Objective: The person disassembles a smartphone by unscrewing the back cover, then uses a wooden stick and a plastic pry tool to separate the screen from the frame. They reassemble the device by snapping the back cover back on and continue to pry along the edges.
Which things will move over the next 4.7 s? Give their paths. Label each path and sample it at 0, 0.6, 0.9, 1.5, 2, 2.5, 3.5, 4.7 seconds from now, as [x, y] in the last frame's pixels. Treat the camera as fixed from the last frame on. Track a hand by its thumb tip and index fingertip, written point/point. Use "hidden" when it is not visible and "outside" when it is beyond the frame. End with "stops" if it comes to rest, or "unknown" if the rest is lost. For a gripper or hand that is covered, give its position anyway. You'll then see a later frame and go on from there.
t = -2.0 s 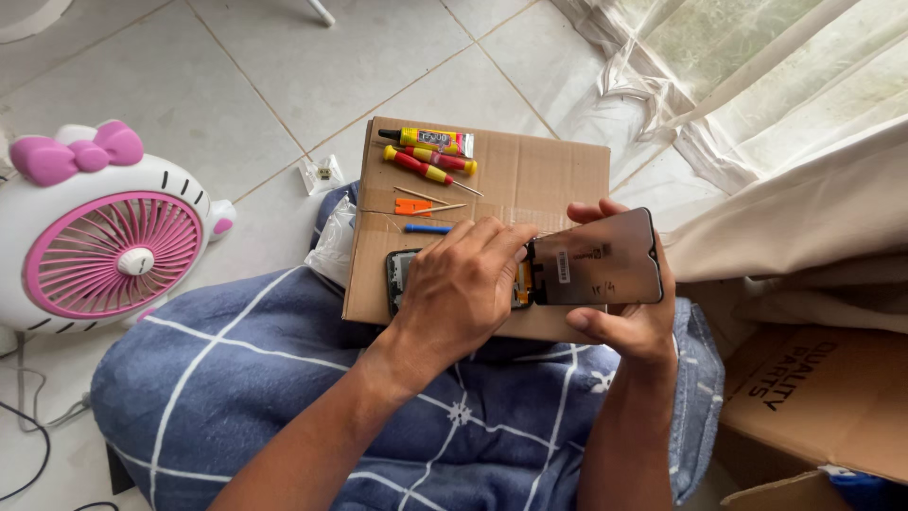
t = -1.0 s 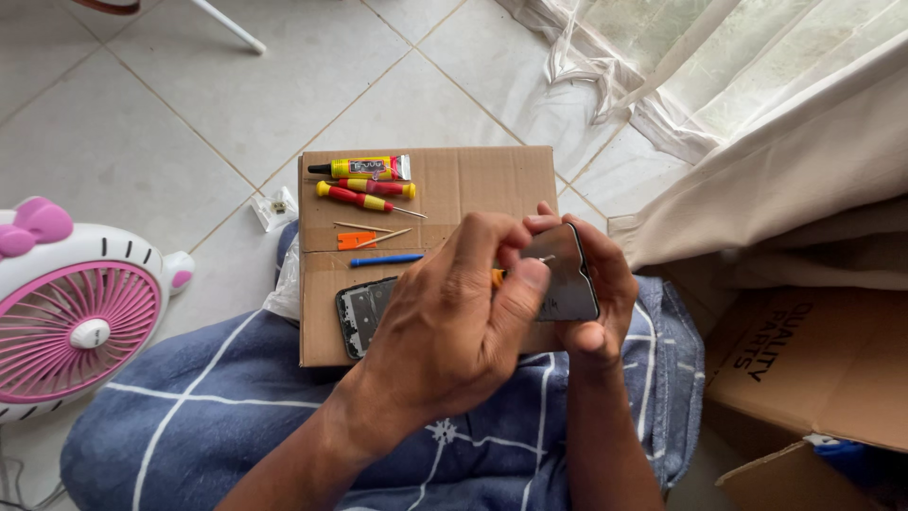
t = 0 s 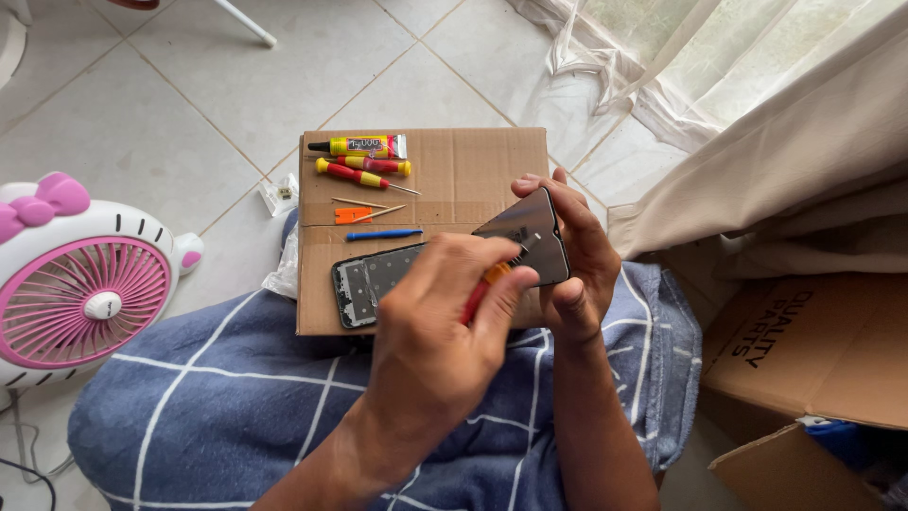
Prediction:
red and orange screwdriver: [485, 285] [413, 191] [448, 163] [443, 173] [445, 175] [438, 188] [415, 306] [475, 376]
phone screen panel: [531, 238] [517, 248] [516, 251] [516, 254] [514, 257] [520, 254] [520, 247] [520, 247]
left hand: [530, 272]/[511, 248] [452, 191]/[400, 156] [472, 165]/[438, 120] [474, 182]/[433, 145] [472, 188]/[435, 149] [465, 196]/[429, 156] [431, 309]/[403, 275] [496, 391]/[485, 354]
right hand: [569, 294]/[541, 183] [563, 296]/[538, 189] [562, 298]/[537, 186] [560, 298]/[534, 191] [557, 301]/[533, 195] [569, 298]/[539, 190] [574, 377]/[608, 285] [535, 368]/[549, 347]

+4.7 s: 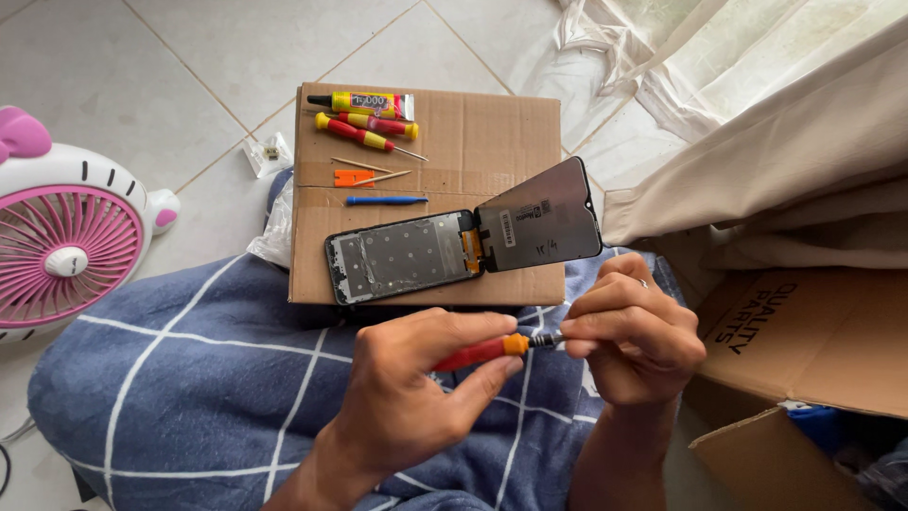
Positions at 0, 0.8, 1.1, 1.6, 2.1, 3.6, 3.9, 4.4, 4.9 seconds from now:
red and orange screwdriver: [491, 349] hidden hidden hidden hidden hidden [451, 272] [452, 265] [415, 175]
opened phone body: [402, 257] [402, 257] [402, 257] [402, 257] [402, 257] [402, 257] [385, 249] [388, 238] [413, 247]
left hand: [511, 365]/[504, 327] [535, 289]/[539, 261] [542, 287]/[544, 258] [546, 286]/[552, 254] [555, 280]/[561, 250] [540, 281]/[516, 237] [481, 291]/[450, 199] [496, 281]/[466, 175] [421, 186]/[419, 170]
right hand: [556, 343]/[569, 323] [608, 263]/[605, 173] [600, 263]/[589, 188] [595, 261]/[581, 196] [595, 261]/[582, 199] [595, 266]/[584, 205] [569, 291]/[592, 191] [512, 281]/[574, 159] [508, 271]/[562, 162]

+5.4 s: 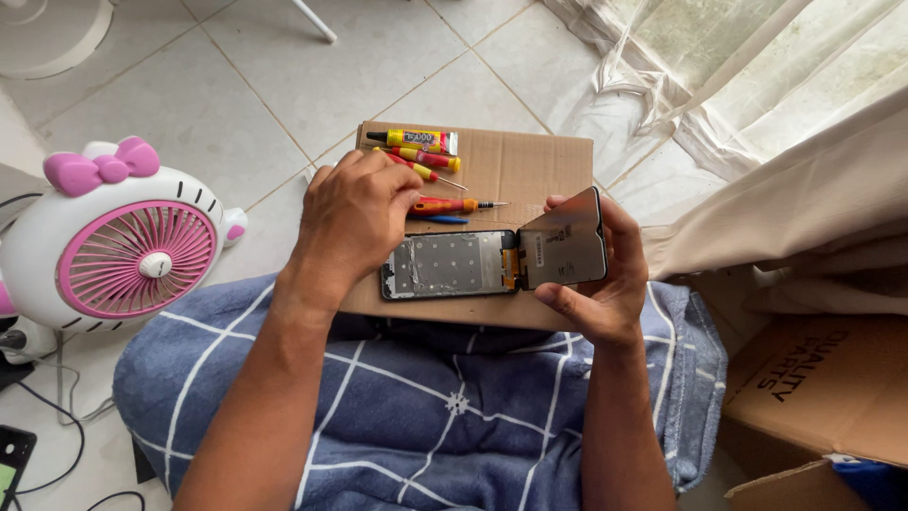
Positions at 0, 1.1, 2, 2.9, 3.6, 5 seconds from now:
wooden toothpick: hidden hidden hidden [499, 261] [398, 199] hidden
left hand: [414, 191]/[416, 189] [448, 244]/[457, 231] [565, 314]/[582, 271] [493, 257]/[498, 252] [400, 203]/[394, 206] [406, 197]/[402, 174]
right hand: [538, 293]/[590, 195] [543, 303]/[593, 198] [593, 289]/[605, 228] [588, 287]/[611, 224] [638, 279]/[649, 208] [636, 280]/[640, 214]

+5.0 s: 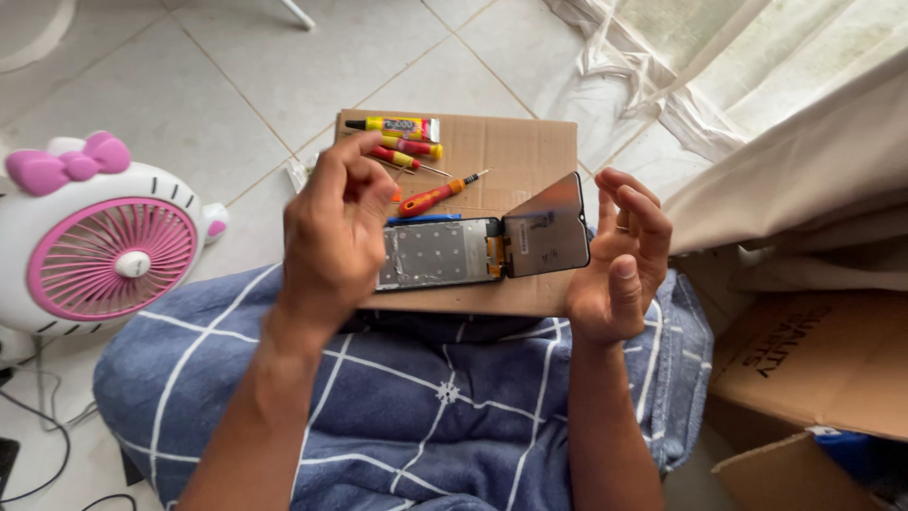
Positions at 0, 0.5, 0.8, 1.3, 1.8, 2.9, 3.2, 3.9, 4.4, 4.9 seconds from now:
wooden toothpick: hidden [530, 275] hidden hidden hidden hidden hidden [530, 270] [560, 307] [532, 297]
left hand: [387, 183]/[382, 158] [533, 290]/[518, 295] [550, 290]/[552, 266] [553, 288]/[557, 261] [556, 286]/[562, 258] [562, 286]/[578, 258] [566, 286]/[578, 254] [549, 268]/[541, 261] [573, 275]/[562, 263] [556, 276]/[545, 271]
right hand: [621, 264]/[624, 198] [595, 284]/[610, 203] [579, 274]/[594, 210] [569, 265]/[592, 213] [574, 269]/[595, 212] [579, 267]/[593, 212] [579, 267]/[595, 212] [573, 271]/[595, 213] [572, 276]/[586, 218] [563, 269]/[588, 214]

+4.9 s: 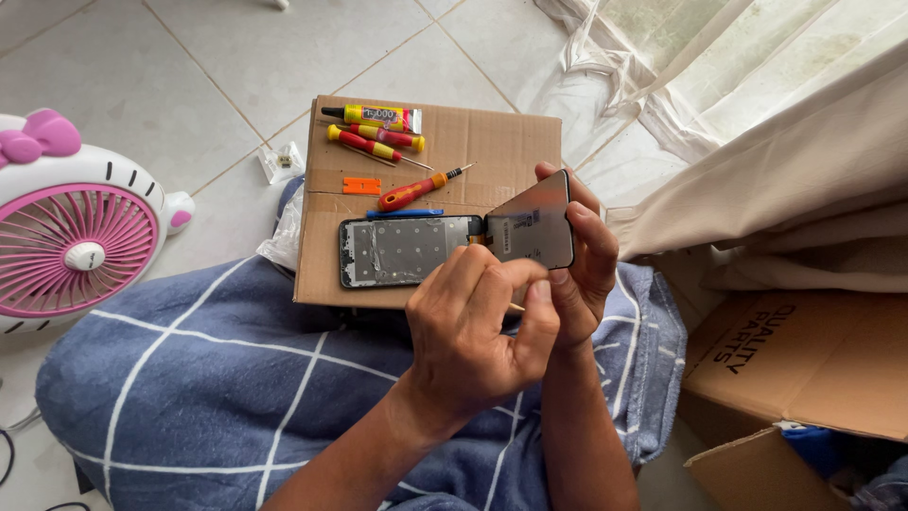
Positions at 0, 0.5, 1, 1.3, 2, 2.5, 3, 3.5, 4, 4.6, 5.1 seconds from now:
wooden toothpick: [516, 307] [520, 309] [520, 298] [530, 303] [534, 311] [532, 309] [523, 329] [518, 327] [489, 327] hidden hidden
left hand: [540, 281]/[530, 276] [566, 272]/[545, 273] [564, 270]/[543, 262] [568, 272]/[542, 275] [562, 273]/[540, 272] [566, 273]/[543, 269] [558, 274]/[543, 268] [552, 278]/[534, 282] [519, 298]/[498, 314] [406, 282]/[403, 249] [405, 283]/[410, 257]
right hand: [547, 274]/[572, 217] [554, 274]/[571, 222] [553, 279]/[569, 224] [549, 280]/[571, 222] [551, 286]/[574, 218] [553, 274]/[575, 217] [544, 277]/[570, 216] [544, 279]/[569, 225] [564, 259]/[586, 186] [484, 293]/[560, 179] [485, 297]/[564, 167]

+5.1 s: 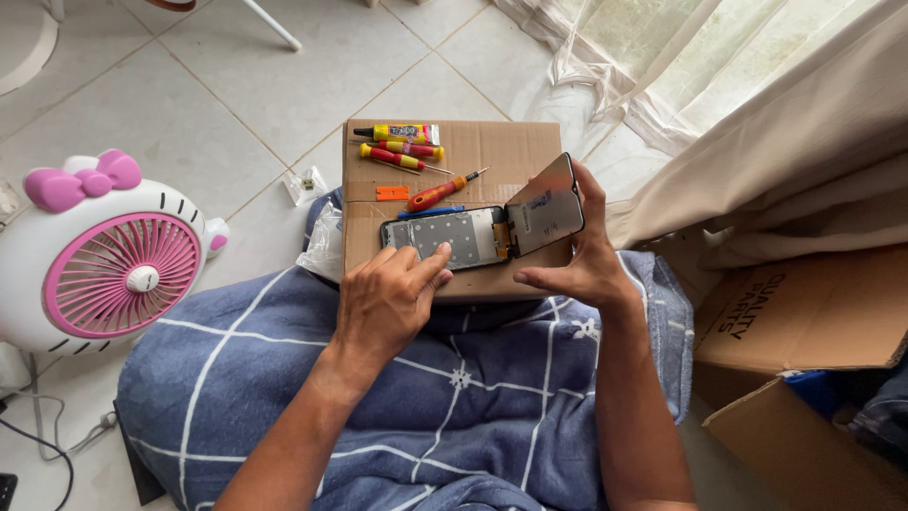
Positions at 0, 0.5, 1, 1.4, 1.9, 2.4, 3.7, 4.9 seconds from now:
phone screen panel: [546, 209] [552, 220] [552, 219] [552, 221] [555, 224] [563, 226] stops
left hand: [448, 272]/[450, 250] [451, 280]/[447, 255] [444, 284]/[427, 241] [438, 284]/[410, 240] [400, 280]/[411, 263] [390, 278]/[395, 262] [433, 277]/[447, 275] [443, 283]/[453, 278]
right hand: [517, 280]/[576, 161] [517, 279]/[545, 179] [518, 278]/[540, 182] [520, 281]/[538, 184] [522, 284]/[546, 182] [591, 326]/[609, 316] [469, 303]/[471, 275] [478, 310]/[496, 292]

